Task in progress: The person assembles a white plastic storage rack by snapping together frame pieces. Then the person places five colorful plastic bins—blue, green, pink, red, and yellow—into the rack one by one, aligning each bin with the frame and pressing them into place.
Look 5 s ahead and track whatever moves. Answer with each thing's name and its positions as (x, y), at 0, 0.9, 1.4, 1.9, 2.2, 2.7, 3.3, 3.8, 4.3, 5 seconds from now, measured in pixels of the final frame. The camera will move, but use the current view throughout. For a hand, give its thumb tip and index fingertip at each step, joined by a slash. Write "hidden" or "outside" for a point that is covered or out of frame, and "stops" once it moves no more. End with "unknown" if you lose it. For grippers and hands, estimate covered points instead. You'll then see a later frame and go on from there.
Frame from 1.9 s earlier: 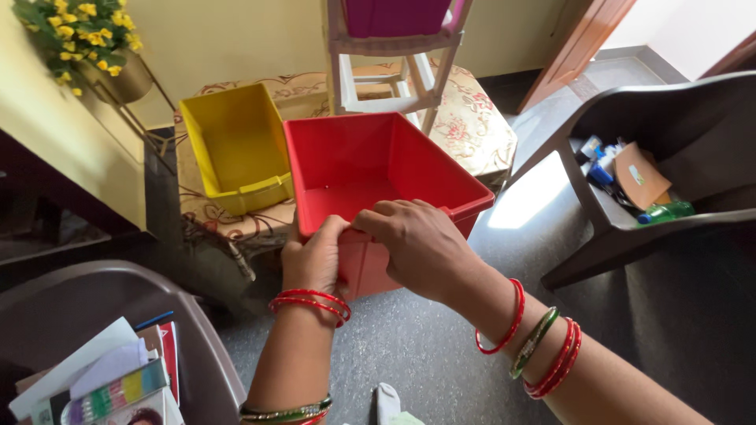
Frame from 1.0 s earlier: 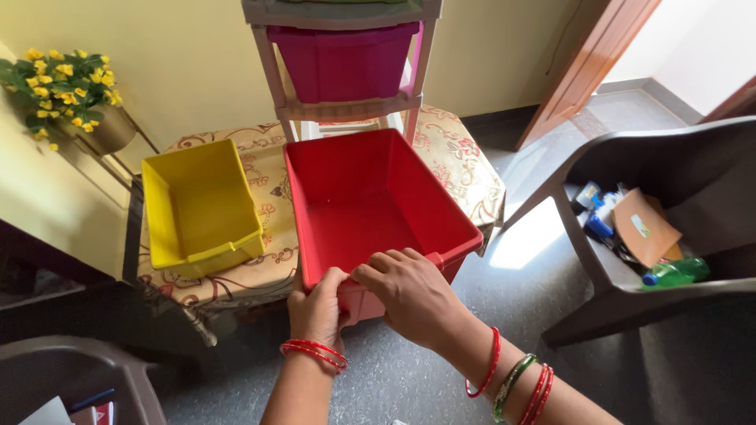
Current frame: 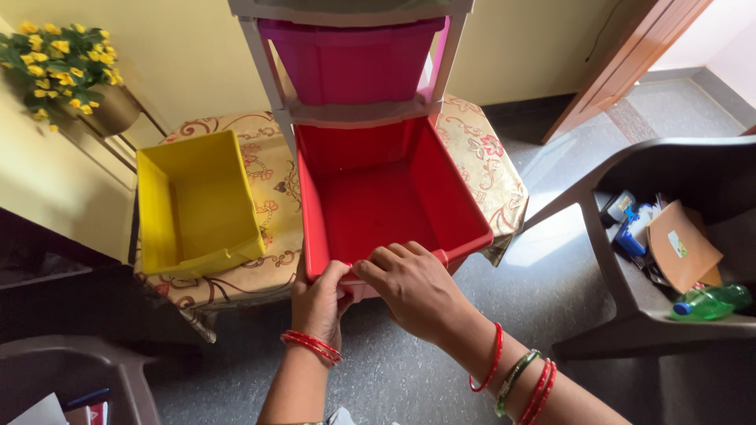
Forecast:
red plastic bin: (384, 198) (370, 175) (367, 161) (365, 152) (363, 158) (362, 159) (354, 145) stops
left hand: (343, 262)/(336, 251) (328, 218)/(321, 213) (328, 190)/(334, 187) (325, 157)/(329, 152) (320, 145)/(333, 143) (319, 145)/(333, 141) (271, 182)/(293, 175) (186, 228)/(207, 214) (198, 242)/(192, 231) (229, 285)/(206, 265)
right hand: (383, 292)/(359, 268) (358, 235)/(338, 220) (358, 190)/(354, 171) (379, 169)/(370, 155) (380, 172)/(369, 152) (378, 173)/(369, 158) (323, 197)/(304, 171) (228, 247)/(208, 213) (199, 252)/(176, 222) (223, 282)/(205, 256)

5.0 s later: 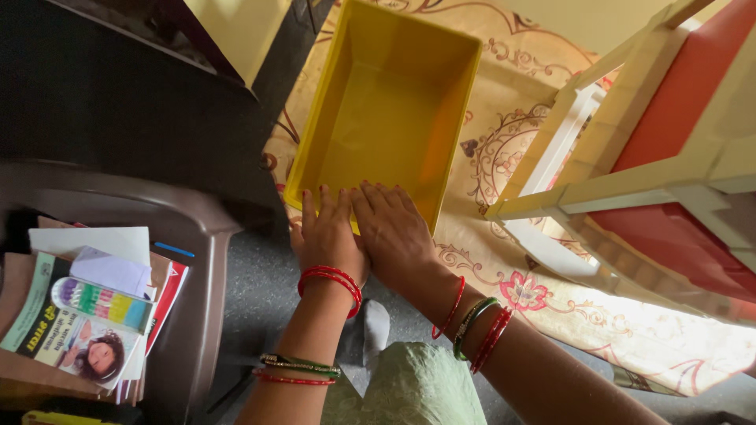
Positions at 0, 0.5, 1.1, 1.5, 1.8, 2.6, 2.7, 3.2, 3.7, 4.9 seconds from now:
yellow plastic bin: (387, 116) (383, 129) (376, 119) (376, 139) (407, 181) (569, 358) (585, 359) (605, 347) (615, 343) (582, 264)
left hand: (357, 236)/(343, 190) (345, 234)/(345, 209) (349, 204)/(350, 208) (350, 230)/(359, 223) (372, 267)/(382, 261) outside outside (554, 415)/(562, 413) (568, 418)/(572, 419) (538, 311)/(540, 311)
right hand: (360, 237)/(357, 190) (370, 247)/(362, 225) (373, 231)/(367, 211) (393, 241)/(390, 226) (427, 290)/(423, 271) outside outside outside outside (573, 346)/(572, 329)

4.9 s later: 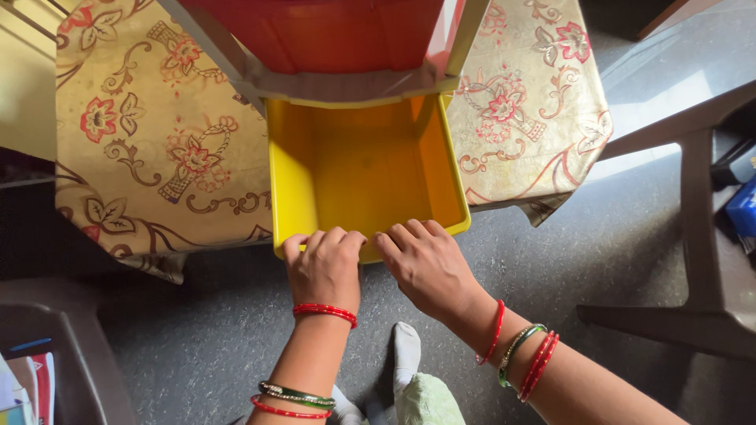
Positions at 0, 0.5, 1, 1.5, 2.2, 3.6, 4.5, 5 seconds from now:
yellow plastic bin: (364, 175) (347, 132) (342, 113) (354, 114) hidden hidden (353, 342) (353, 342)
left hand: (351, 243)/(359, 242) (351, 205)/(337, 184) (359, 185)/(340, 123) (374, 193)/(353, 125) outside unknown
right hand: (392, 260)/(383, 244) (369, 171)/(366, 158) (385, 151)/(368, 113) (394, 158)/(374, 113) outside unknown

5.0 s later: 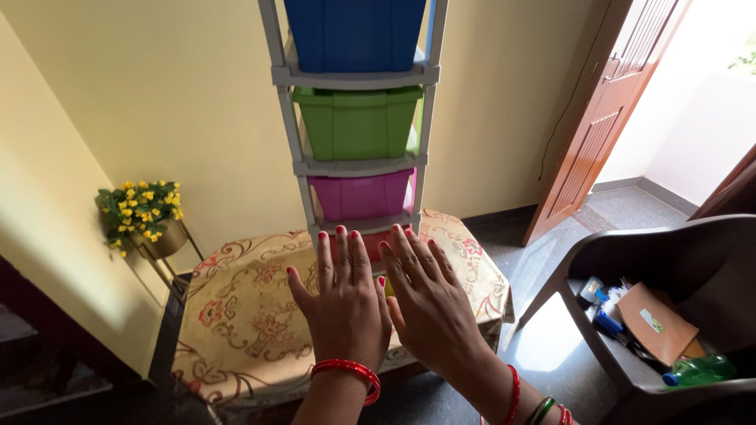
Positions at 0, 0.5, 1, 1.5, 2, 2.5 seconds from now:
left hand: (376, 276)/(351, 230) (435, 353)/(413, 300) (484, 403)/(457, 324) (471, 419)/(454, 356) outside/(453, 388) outside/(472, 376)
right hand: (385, 291)/(388, 243) (447, 369)/(438, 304) (496, 423)/(483, 335) outside/(491, 367) outside/(500, 420) outside/(543, 399)

